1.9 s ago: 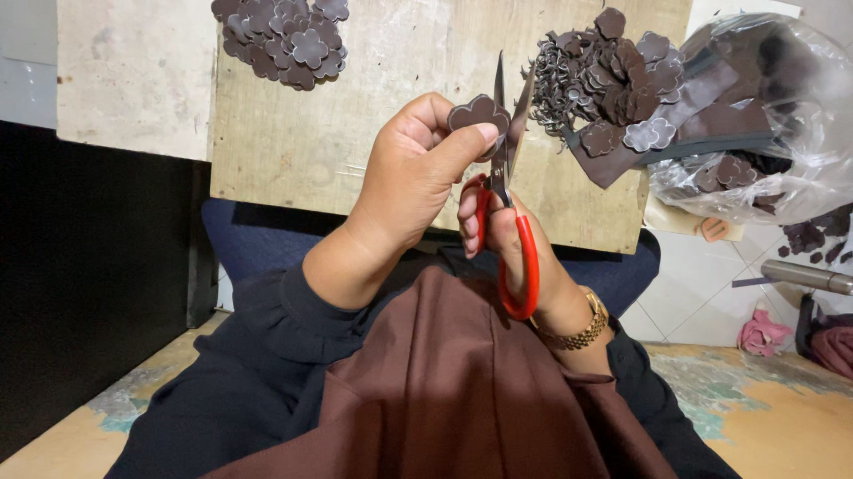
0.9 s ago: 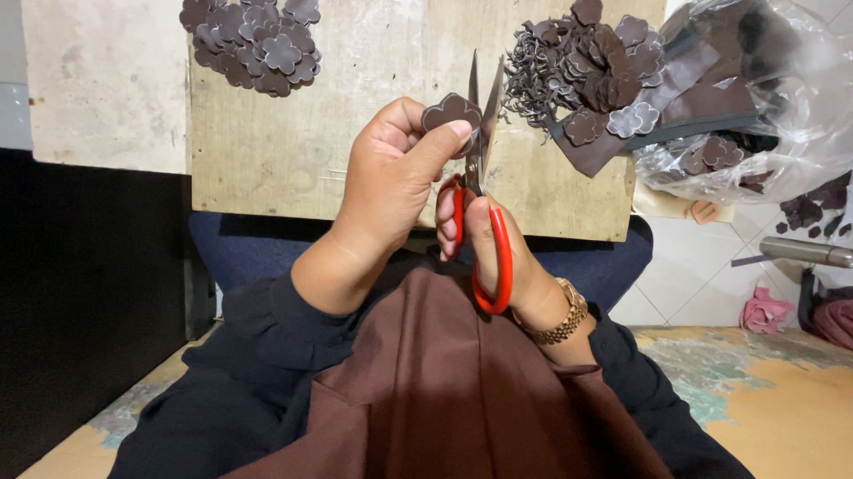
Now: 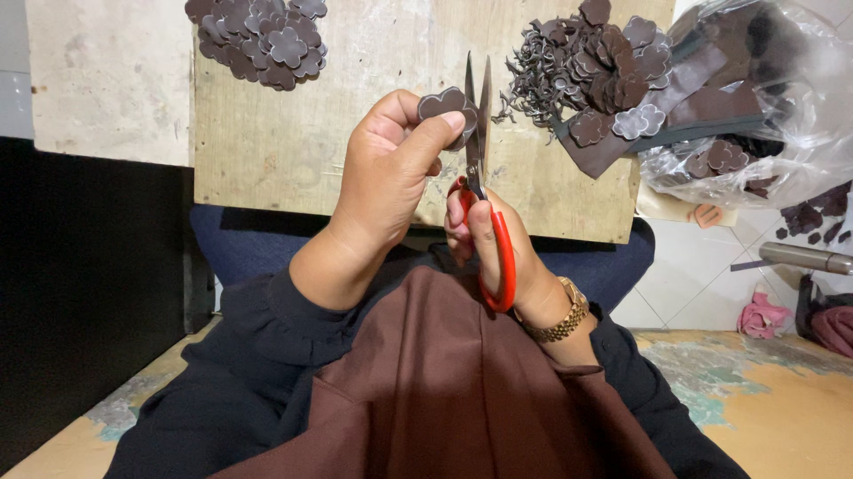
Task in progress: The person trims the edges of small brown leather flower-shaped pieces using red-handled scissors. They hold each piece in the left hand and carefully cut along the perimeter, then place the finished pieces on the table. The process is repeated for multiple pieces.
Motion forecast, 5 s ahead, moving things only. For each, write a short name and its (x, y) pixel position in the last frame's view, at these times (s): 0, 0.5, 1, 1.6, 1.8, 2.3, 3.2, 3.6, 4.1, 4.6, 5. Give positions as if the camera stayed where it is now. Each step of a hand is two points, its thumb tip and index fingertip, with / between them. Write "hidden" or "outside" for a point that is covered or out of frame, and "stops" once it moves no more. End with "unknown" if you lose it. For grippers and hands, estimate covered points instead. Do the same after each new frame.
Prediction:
brown leather flower piece: (448, 116) (440, 112) (435, 109) (444, 113) (441, 113) (437, 107) (440, 104) (449, 113) (449, 110) (454, 125) (456, 132)
left hand: (452, 120)/(448, 119) (446, 116)/(435, 121) (443, 112)/(434, 115) (452, 120)/(434, 125) (450, 120)/(434, 122) (441, 116)/(428, 104) (434, 113)/(425, 102) (440, 123)/(426, 101) (441, 120)/(427, 104) (453, 134)/(441, 129) (453, 144)/(444, 138)
right hand: (480, 203)/(453, 223) (477, 208)/(458, 228) (473, 209)/(458, 231) (479, 205)/(458, 225) (476, 207)/(460, 227) (477, 209)/(459, 229) (470, 210)/(456, 231) (474, 213)/(452, 228) (474, 210)/(455, 225) (482, 215)/(447, 222) (486, 222)/(438, 197)

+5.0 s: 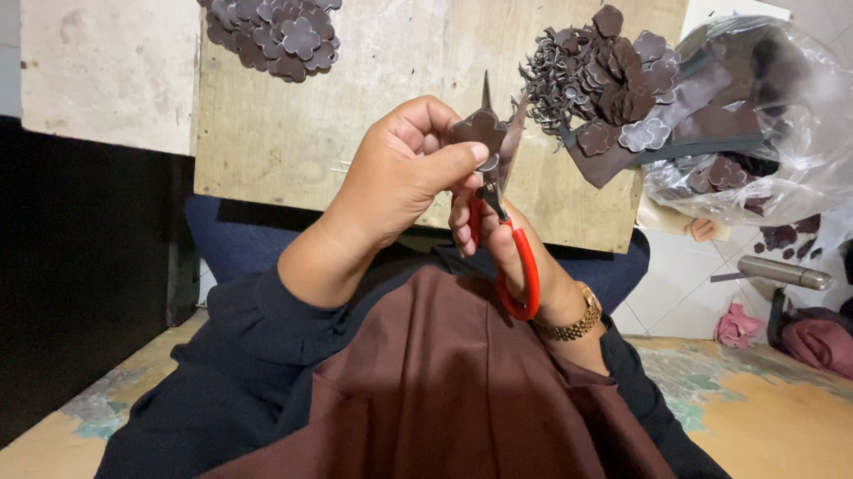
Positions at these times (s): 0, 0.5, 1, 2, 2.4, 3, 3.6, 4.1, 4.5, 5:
brown leather flower piece: (478, 137) (471, 138) (486, 141) (469, 145) (467, 148) (477, 164) (486, 162) (488, 157) (480, 155) (471, 152)
left hand: (475, 148)/(465, 142) (470, 149)/(462, 140) (476, 150)/(471, 146) (474, 154)/(469, 146) (471, 161)/(460, 151) (477, 172)/(467, 167) (486, 164)/(479, 162) (489, 162)/(478, 167) (481, 161)/(478, 154) (470, 144)/(470, 145)
right hand: (506, 230)/(452, 201) (503, 237)/(450, 192) (519, 253)/(456, 195) (515, 249)/(455, 214) (509, 252)/(457, 214) (516, 250)/(455, 230) (520, 230)/(466, 224) (504, 221)/(469, 223) (505, 222)/(475, 231) (500, 221)/(476, 236)

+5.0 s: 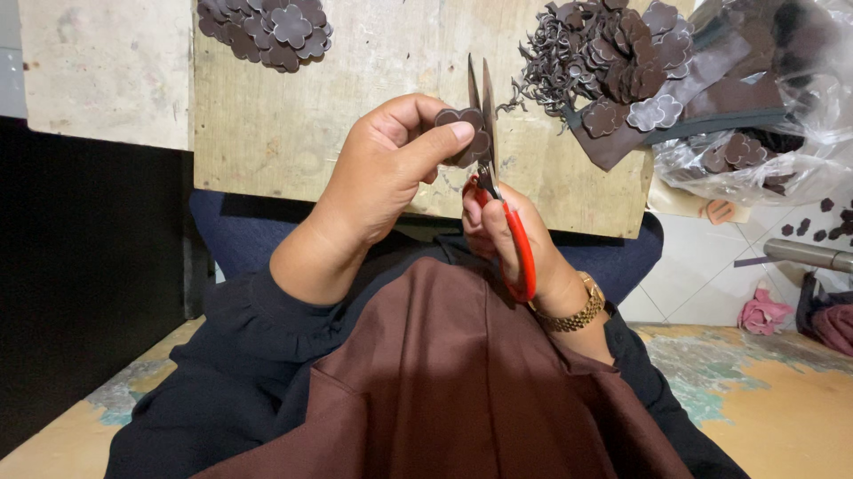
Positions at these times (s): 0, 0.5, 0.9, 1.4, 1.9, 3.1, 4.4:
red-handled scissors: (486, 178) (479, 185) (479, 187) (479, 187) (480, 186) (481, 186) (479, 194)
brown leather flower piece: (462, 136) (443, 136) (439, 138) (438, 136) (439, 125) (445, 123) (446, 132)
left hand: (461, 127)/(462, 129) (454, 130)/(455, 137) (455, 132)/(451, 141) (455, 131)/(451, 141) (448, 128)/(444, 127) (454, 133)/(456, 133) (454, 147)/(450, 151)
right hand: (494, 207)/(473, 223) (492, 217)/(455, 221) (487, 217)/(455, 214) (493, 215)/(468, 230) (490, 213)/(469, 228) (492, 212)/(468, 229) (491, 229)/(463, 225)

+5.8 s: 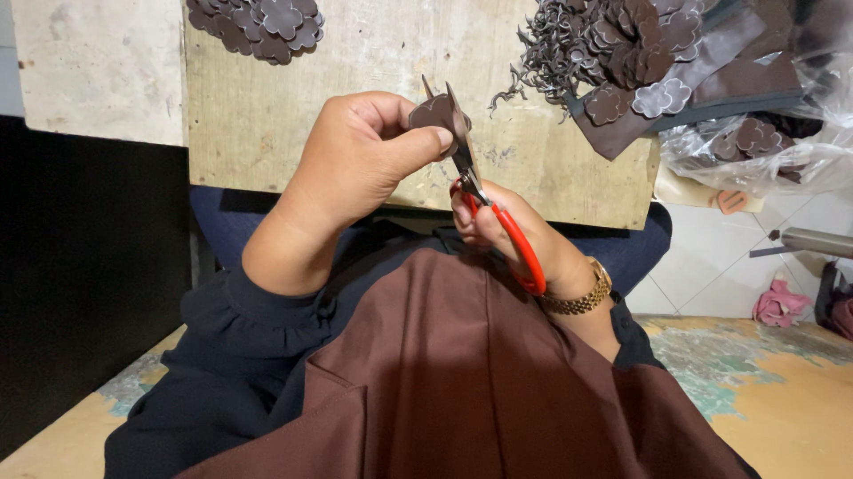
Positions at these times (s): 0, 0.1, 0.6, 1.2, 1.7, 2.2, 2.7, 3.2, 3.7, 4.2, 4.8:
red-handled scissors: (471, 184) (471, 184) (470, 185) (451, 183) (464, 180) (473, 180) (472, 179) (471, 178) (475, 172) stops
brown leather flower piece: (439, 121) (439, 122) (437, 126) (422, 135) (433, 125) (446, 128) (444, 127) (447, 131) (452, 126) (456, 121) (445, 112)
left hand: (442, 136)/(439, 143) (444, 136)/(442, 142) (441, 140)/(438, 146) (427, 143)/(426, 141) (438, 135)/(437, 133) (449, 138)/(448, 136) (450, 131)/(451, 125) (448, 131)/(451, 129) (452, 126)/(450, 126) (455, 122)/(455, 119) (442, 105)/(448, 109)
right hand: (486, 214)/(465, 226) (483, 213)/(460, 225) (484, 214)/(446, 208) (465, 223)/(426, 203) (482, 215)/(451, 217) (485, 211)/(442, 203) (487, 215)/(441, 208) (490, 209)/(439, 192) (479, 196)/(460, 209) (482, 189)/(464, 209) (477, 189)/(463, 213)

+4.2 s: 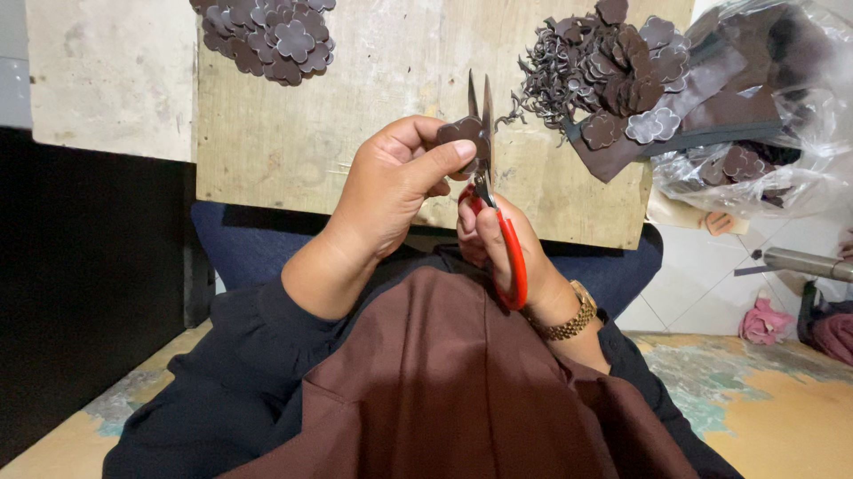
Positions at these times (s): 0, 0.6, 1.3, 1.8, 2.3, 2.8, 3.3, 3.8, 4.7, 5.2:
brown leather flower piece: (462, 145) (452, 136) (443, 131) (441, 125) (447, 124) (445, 124) (443, 119) (441, 116) (441, 130) (442, 133)
left hand: (462, 145)/(461, 142) (450, 129)/(455, 133) (445, 124)/(447, 132) (444, 119)/(447, 125) (459, 129)/(462, 134) (457, 130)/(460, 133) (450, 128)/(457, 131) (446, 123)/(452, 132) (448, 135)/(450, 142) (450, 141)/(450, 148)

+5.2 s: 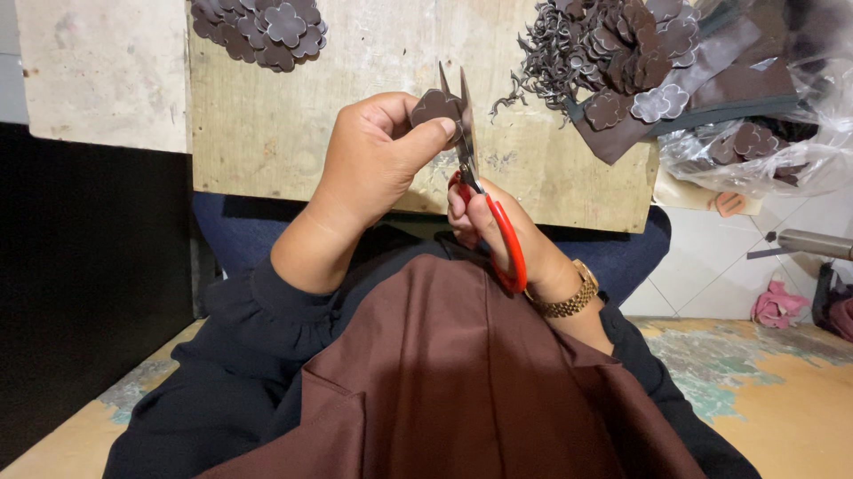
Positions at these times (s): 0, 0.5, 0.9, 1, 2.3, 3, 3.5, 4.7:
right hand: (477, 196)/(457, 216) (477, 203)/(454, 220) (475, 203)/(453, 218) (475, 200)/(454, 217) (479, 205)/(453, 219) (473, 201)/(455, 219) (474, 208)/(446, 213) (487, 206)/(438, 197)

